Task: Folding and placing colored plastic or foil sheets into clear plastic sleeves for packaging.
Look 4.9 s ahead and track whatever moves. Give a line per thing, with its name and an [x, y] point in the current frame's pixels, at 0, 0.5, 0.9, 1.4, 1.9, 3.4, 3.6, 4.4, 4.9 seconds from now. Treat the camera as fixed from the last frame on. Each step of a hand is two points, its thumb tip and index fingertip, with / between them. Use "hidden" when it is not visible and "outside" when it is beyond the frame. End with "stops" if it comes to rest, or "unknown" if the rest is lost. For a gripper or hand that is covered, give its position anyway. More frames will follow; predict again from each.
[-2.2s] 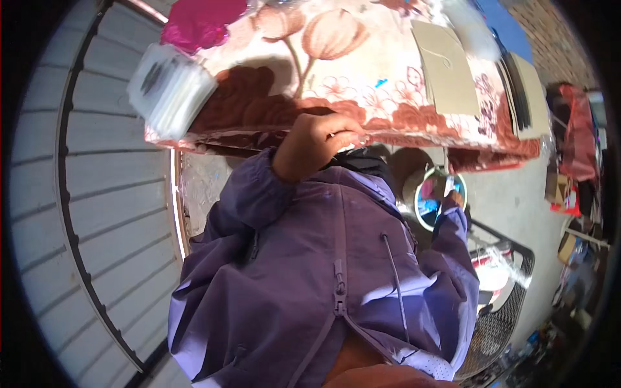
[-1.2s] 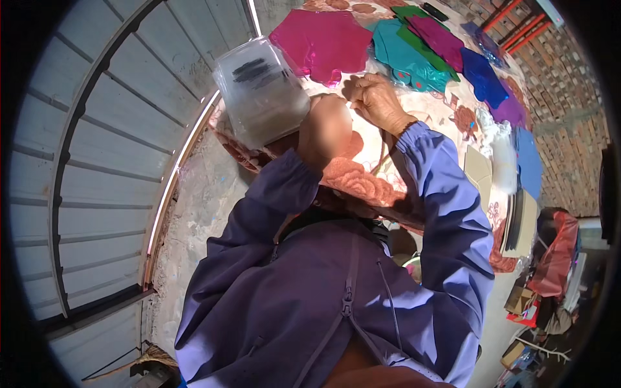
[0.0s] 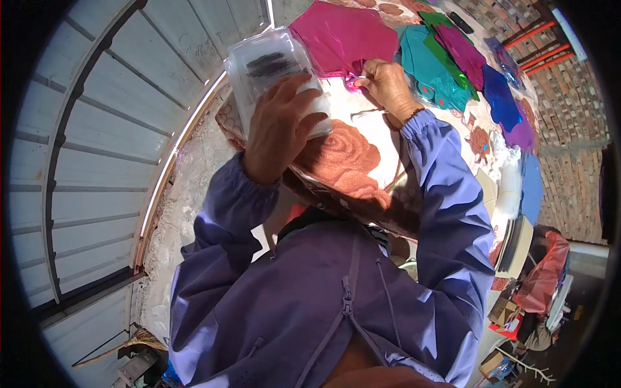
pink foil sheet: [343, 38] [345, 35] [346, 31] [344, 28] [424, 4] [427, 176] [426, 176] [426, 171] [426, 171]
teal foil sheet: [429, 70] [429, 70] [429, 70] [429, 70] [429, 70] [429, 70] [429, 70] [422, 59] [426, 51]
left hand: [318, 116]/[316, 93] [325, 86]/[324, 66] [344, 85]/[345, 68] [352, 72]/[350, 55] [346, 75]/[356, 49] [396, 156]/[408, 131] [400, 157]/[412, 134] [426, 103]/[432, 89] [438, 89]/[439, 84]
right hand: [359, 78]/[364, 75] [360, 70]/[363, 72] [366, 60]/[366, 63] [382, 41]/[380, 44] [462, 3]/[458, 3] [446, 149]/[451, 135] [440, 109]/[443, 98] [445, 84]/[449, 93] [445, 82]/[452, 91]

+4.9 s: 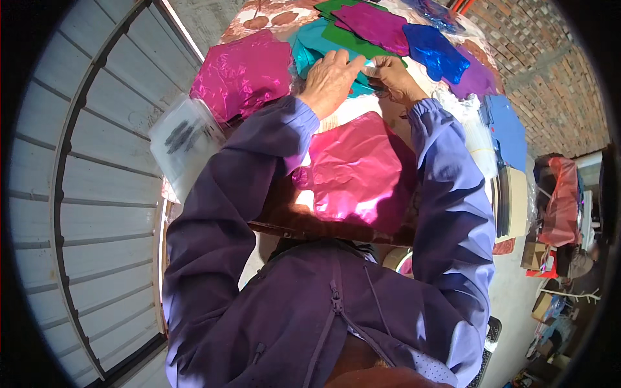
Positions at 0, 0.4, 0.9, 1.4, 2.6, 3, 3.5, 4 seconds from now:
pink foil sheet: [361, 170] [361, 170] [361, 170] [361, 170] [361, 170] [361, 170] [361, 170] [311, 191]
teal foil sheet: [324, 45] [329, 52] [335, 41] [436, 22] [382, 157] [366, 165] stops
left hand: [349, 78]/[350, 72] [349, 85]/[344, 84] [360, 74]/[341, 58] [366, 81]/[342, 50] [307, 174]/[317, 131] [301, 176]/[315, 136] [306, 179]/[318, 152] [302, 179]/[309, 160]
right hand: [360, 65]/[371, 72] [365, 62]/[374, 69] [369, 55]/[374, 59] [488, 14]/[483, 14] [447, 161]/[441, 138] [426, 173]/[416, 148] [427, 174]/[424, 146] [423, 182]/[424, 156]

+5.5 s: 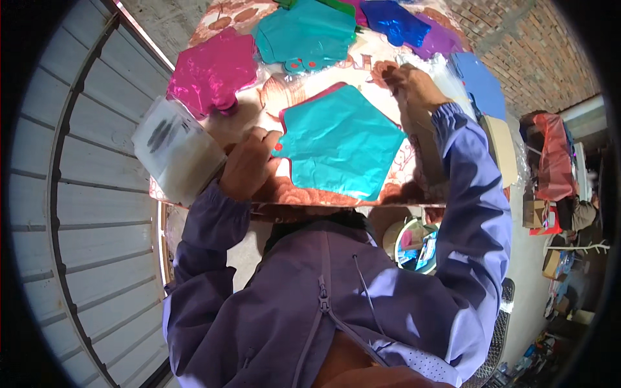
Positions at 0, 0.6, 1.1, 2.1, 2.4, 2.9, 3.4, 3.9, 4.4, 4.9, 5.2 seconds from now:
green foil sheet: hidden [328, 5] [332, 17] [326, 30] [319, 33] [319, 32] [320, 37] [335, 42] [331, 38] [390, 11] [452, 48]
stack of green foil sheets: hidden [330, 6] [335, 16] [328, 24] [321, 30] [320, 35] [321, 43] [332, 45] [329, 46] [334, 39] [334, 39]
left hand: [278, 162]/[280, 138] [333, 39]/[331, 28] [335, 38]/[324, 23] [301, 13]/[301, 19] [292, 29]/[287, 30] [289, 31]/[282, 32] [289, 31]/[280, 35] [322, 26]/[314, 25] [330, 46]/[321, 45] [329, 55]/[311, 33] [325, 58]/[307, 35]
right hand: [399, 84]/[393, 72] [344, 9]/[349, 2] [344, 11]/[344, 10] [330, 52]/[330, 51] [330, 54]/[334, 52] [335, 51]/[345, 50] [340, 48]/[350, 51] [337, 42]/[340, 46] [335, 47]/[335, 47] [427, 14]/[427, 18] [479, 38]/[477, 45]

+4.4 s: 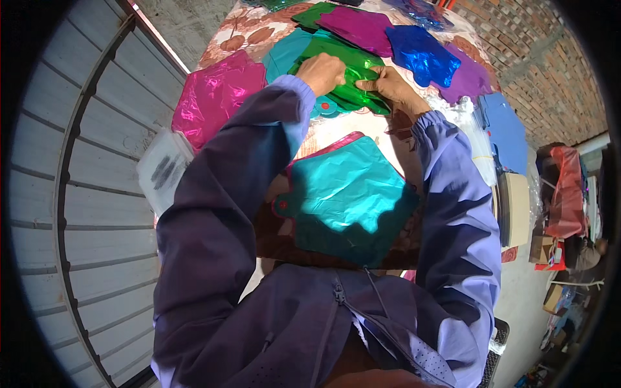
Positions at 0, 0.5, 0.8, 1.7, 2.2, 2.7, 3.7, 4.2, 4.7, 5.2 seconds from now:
green foil sheet: [353, 70] [419, 42] [483, 96] [354, 159] [352, 178] [352, 191] stops
left hand: [350, 81]/[342, 77] [349, 88]/[332, 61] [344, 93]/[327, 63] [301, 217]/[317, 155] [301, 221]/[310, 156] [357, 92]/[358, 51] [357, 77]/[354, 56] [358, 65]/[350, 46] [357, 60]/[352, 33] [354, 62]/[342, 41]
right hand: [356, 82]/[356, 81] [460, 52]/[460, 56] [515, 91]/[512, 98] [400, 196]/[397, 169] [370, 238]/[370, 209] [396, 113]/[393, 101] [382, 43]/[383, 42] [372, 56]/[374, 54] [375, 56]/[381, 54] [371, 55]/[376, 52]

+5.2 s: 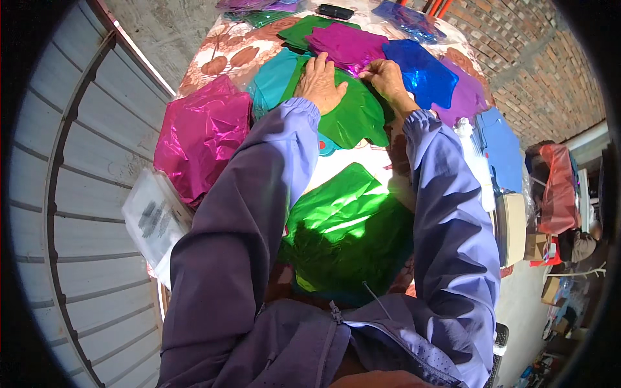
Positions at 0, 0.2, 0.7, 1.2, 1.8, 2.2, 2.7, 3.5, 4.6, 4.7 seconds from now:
magenta foil sheet: [348, 46] [350, 46] [348, 48] [351, 50] [356, 51] [361, 48] [371, 58] [459, 65] [347, 246] [345, 247]
left hand: [344, 84]/[330, 60] [345, 83]/[331, 61] [344, 84]/[331, 66] [344, 83]/[331, 67] [343, 79]/[332, 63] [366, 89]/[367, 72] [367, 91]/[363, 78] [407, 72]/[412, 86] [296, 207]/[298, 184] [290, 205]/[292, 181]
right hand: [361, 74]/[366, 70] [362, 75]/[371, 73] [366, 76]/[368, 73] [371, 83]/[378, 78] [373, 78]/[386, 81] [370, 81]/[375, 77] [385, 63]/[387, 70] [453, 50]/[450, 54] [407, 186]/[408, 185] [406, 187]/[408, 184]

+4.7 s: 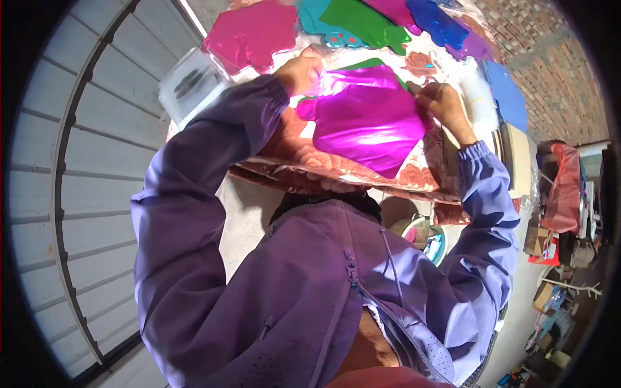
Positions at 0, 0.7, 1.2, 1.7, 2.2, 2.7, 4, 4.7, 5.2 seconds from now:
magenta foil sheet: [367, 118] [374, 136] stops
dark blue foil sheet: [439, 23] [439, 22] [438, 21] [435, 21] [439, 23] [503, 37] [517, 107] stops
left hand: [319, 90]/[323, 73] [375, 138]/[391, 102] [385, 105]/[397, 82] [415, 43]/[414, 37] [427, 50]/[429, 37] [428, 49]/[420, 32] [454, 47]/[446, 34] [459, 58]/[455, 50] [494, 94]/[491, 89]
right hand: [421, 97]/[422, 97] [432, 50]/[437, 46] [435, 42]/[439, 40] [430, 40]/[436, 39] [433, 38]/[437, 42] [552, 63]/[553, 67] [492, 101]/[492, 95] [491, 96]/[495, 98] [493, 93]/[496, 99]

